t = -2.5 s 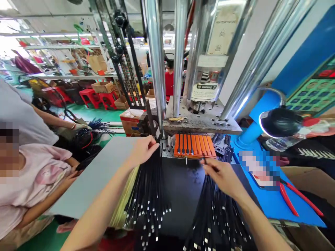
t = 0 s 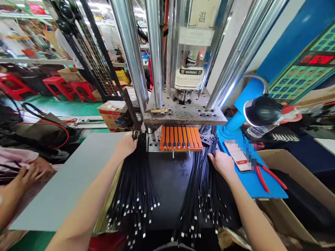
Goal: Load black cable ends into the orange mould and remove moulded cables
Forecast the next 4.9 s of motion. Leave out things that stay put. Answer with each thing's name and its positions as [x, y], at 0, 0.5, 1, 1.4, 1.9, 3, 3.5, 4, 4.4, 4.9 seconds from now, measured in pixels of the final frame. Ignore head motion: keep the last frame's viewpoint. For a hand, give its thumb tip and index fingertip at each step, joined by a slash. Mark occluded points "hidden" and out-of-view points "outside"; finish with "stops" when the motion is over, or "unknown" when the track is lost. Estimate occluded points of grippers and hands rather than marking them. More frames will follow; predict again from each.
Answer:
black cable with metal plug: hidden [120, 169] [137, 158] [178, 164] [207, 130] [192, 138] stops
black cable with metal plug: hidden [222, 176] [192, 163] [193, 171] [209, 131] [196, 136] stops
left hand: [138, 139]/[134, 141] [133, 137]/[129, 141] [148, 140]/[141, 144] [204, 142]/[188, 153] [243, 108]/[218, 115] [199, 126]/[196, 122] [171, 147]/[174, 136] [134, 230]/[133, 221] [142, 223]/[142, 215] [135, 223]/[136, 216]
right hand: [211, 155]/[216, 159] [218, 147]/[217, 151] [182, 161]/[179, 164] [194, 151]/[189, 158] [195, 152]/[198, 158] [194, 136]/[197, 129] [226, 166]/[223, 162] [224, 226]/[228, 220] [225, 222]/[229, 213] [227, 224]/[230, 214]

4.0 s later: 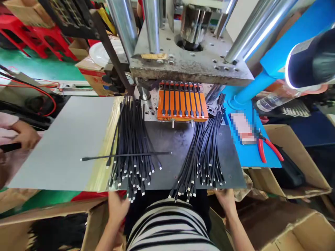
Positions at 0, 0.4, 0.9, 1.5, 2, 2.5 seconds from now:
black cable with metal plug: [126, 155] [126, 155] [126, 155] [123, 156] [126, 141] [131, 115]
left hand: [132, 188]/[130, 181] [139, 183]/[139, 176] [132, 183]/[134, 178] [140, 156]/[141, 149] [147, 148]/[147, 147] [151, 114]/[153, 111]
right hand: [213, 185]/[217, 181] [214, 182]/[218, 176] [215, 184]/[219, 176] [179, 132]/[176, 131] [193, 117]/[192, 119] [229, 124]/[228, 133]

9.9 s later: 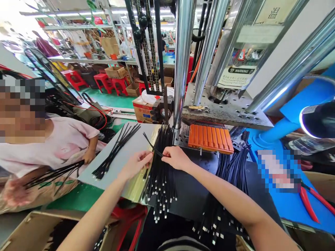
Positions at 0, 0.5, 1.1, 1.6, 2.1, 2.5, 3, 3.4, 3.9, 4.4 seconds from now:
black cable with metal plug: [155, 150] [207, 123] [185, 136] [196, 134] [198, 130] stops
black cable with metal plug: [158, 151] [210, 124] [189, 142] [201, 134] [203, 131] stops
black cable with metal plug: hidden hidden hidden hidden hidden [156, 150] [178, 138] [210, 129] [250, 156] [227, 107]
black cable with metal plug: hidden hidden hidden hidden hidden hidden [240, 175] [250, 173] [252, 160] [228, 109]
left hand: [152, 153]/[152, 156] [212, 122]/[214, 118] [193, 151]/[199, 143] [199, 128]/[200, 123] unknown
right hand: [163, 159]/[163, 159] [194, 133]/[195, 138] [198, 133]/[194, 129] [201, 124]/[199, 125] [220, 135]/[220, 135] [235, 157]/[238, 162] [241, 157]/[242, 157] [245, 152]/[245, 155] [241, 149]/[238, 156] [202, 136]/[207, 143]

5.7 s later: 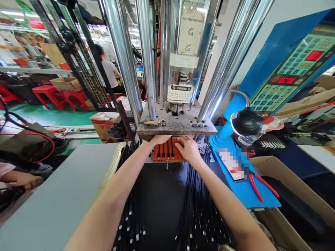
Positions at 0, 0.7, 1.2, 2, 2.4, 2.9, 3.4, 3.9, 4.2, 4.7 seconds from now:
black cable with metal plug: hidden [117, 178] [151, 165] [182, 138] [176, 168] [179, 149] [177, 145] stops
black cable with metal plug: hidden [202, 181] [178, 187] [186, 139] [184, 140] [183, 150] [182, 145] stops
black cable with metal plug: hidden hidden hidden hidden hidden hidden hidden hidden [137, 179] [168, 194]
black cable with metal plug: hidden hidden hidden hidden hidden hidden hidden hidden [201, 187] [184, 195]
right hand: [178, 143]/[179, 143] [192, 157]/[190, 156] [170, 168]/[167, 171] [180, 142]/[186, 148] [181, 143]/[181, 145] [183, 140]/[184, 140] [190, 142]/[191, 145] [196, 158]/[198, 161] [196, 157]/[198, 161] [181, 162]/[182, 152]

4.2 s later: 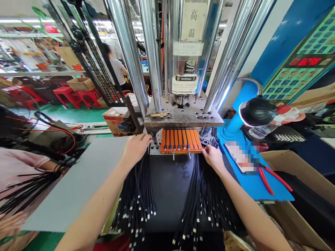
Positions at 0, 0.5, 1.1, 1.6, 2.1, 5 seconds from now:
black cable with metal plug: [145, 167] [168, 179] [182, 168] [211, 120] [182, 142] [193, 137]
black cable with metal plug: [207, 178] [183, 181] [188, 168] [213, 121] [195, 145] [197, 137]
left hand: [150, 140]/[149, 140] [184, 146]/[185, 143] [197, 128]/[200, 130] [212, 116]/[215, 105] [195, 159]/[198, 149] [140, 226]/[141, 213]
right hand: [202, 149]/[204, 153] [185, 151]/[187, 142] [186, 159]/[188, 166] [196, 131]/[203, 137] [194, 134]/[193, 137] [226, 224]/[228, 218]

